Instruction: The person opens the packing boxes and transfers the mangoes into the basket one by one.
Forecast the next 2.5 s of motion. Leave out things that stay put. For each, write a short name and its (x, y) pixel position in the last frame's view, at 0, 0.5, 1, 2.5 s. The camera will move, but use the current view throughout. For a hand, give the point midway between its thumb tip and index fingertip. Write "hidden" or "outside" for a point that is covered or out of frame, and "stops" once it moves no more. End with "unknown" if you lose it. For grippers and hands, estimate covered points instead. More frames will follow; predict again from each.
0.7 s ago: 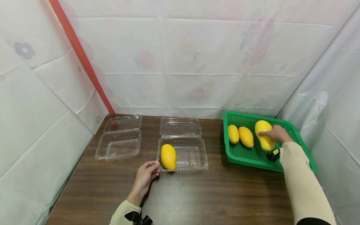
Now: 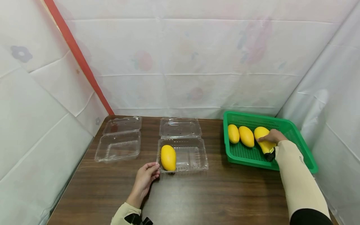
right hand: (260, 140) (258, 140) (258, 139) (258, 128)

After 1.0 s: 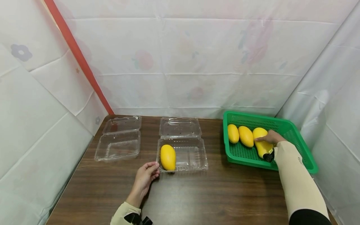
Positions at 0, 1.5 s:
right hand: (258, 139) (258, 128)

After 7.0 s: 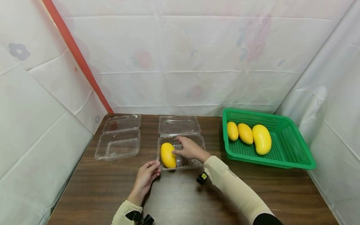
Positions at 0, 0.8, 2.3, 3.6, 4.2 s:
medium yellow mango: (168, 156) (168, 155) (170, 153) (175, 153) (176, 146)
right hand: (168, 145) (163, 151) (162, 152) (167, 150) (168, 144)

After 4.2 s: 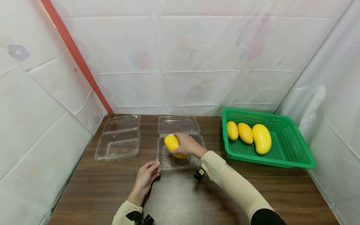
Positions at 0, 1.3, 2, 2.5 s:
medium yellow mango: (175, 146) (187, 129) (197, 127) (203, 124)
right hand: (167, 144) (179, 126) (189, 123) (194, 120)

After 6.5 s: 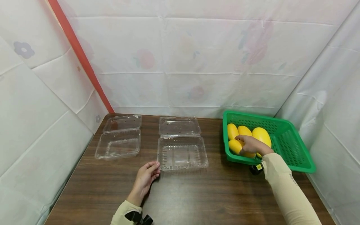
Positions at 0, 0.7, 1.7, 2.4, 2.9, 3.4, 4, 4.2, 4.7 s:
right hand: (233, 147) (234, 149) (232, 143) (227, 140) (220, 140) (211, 143) (203, 153) (202, 156) (200, 160)

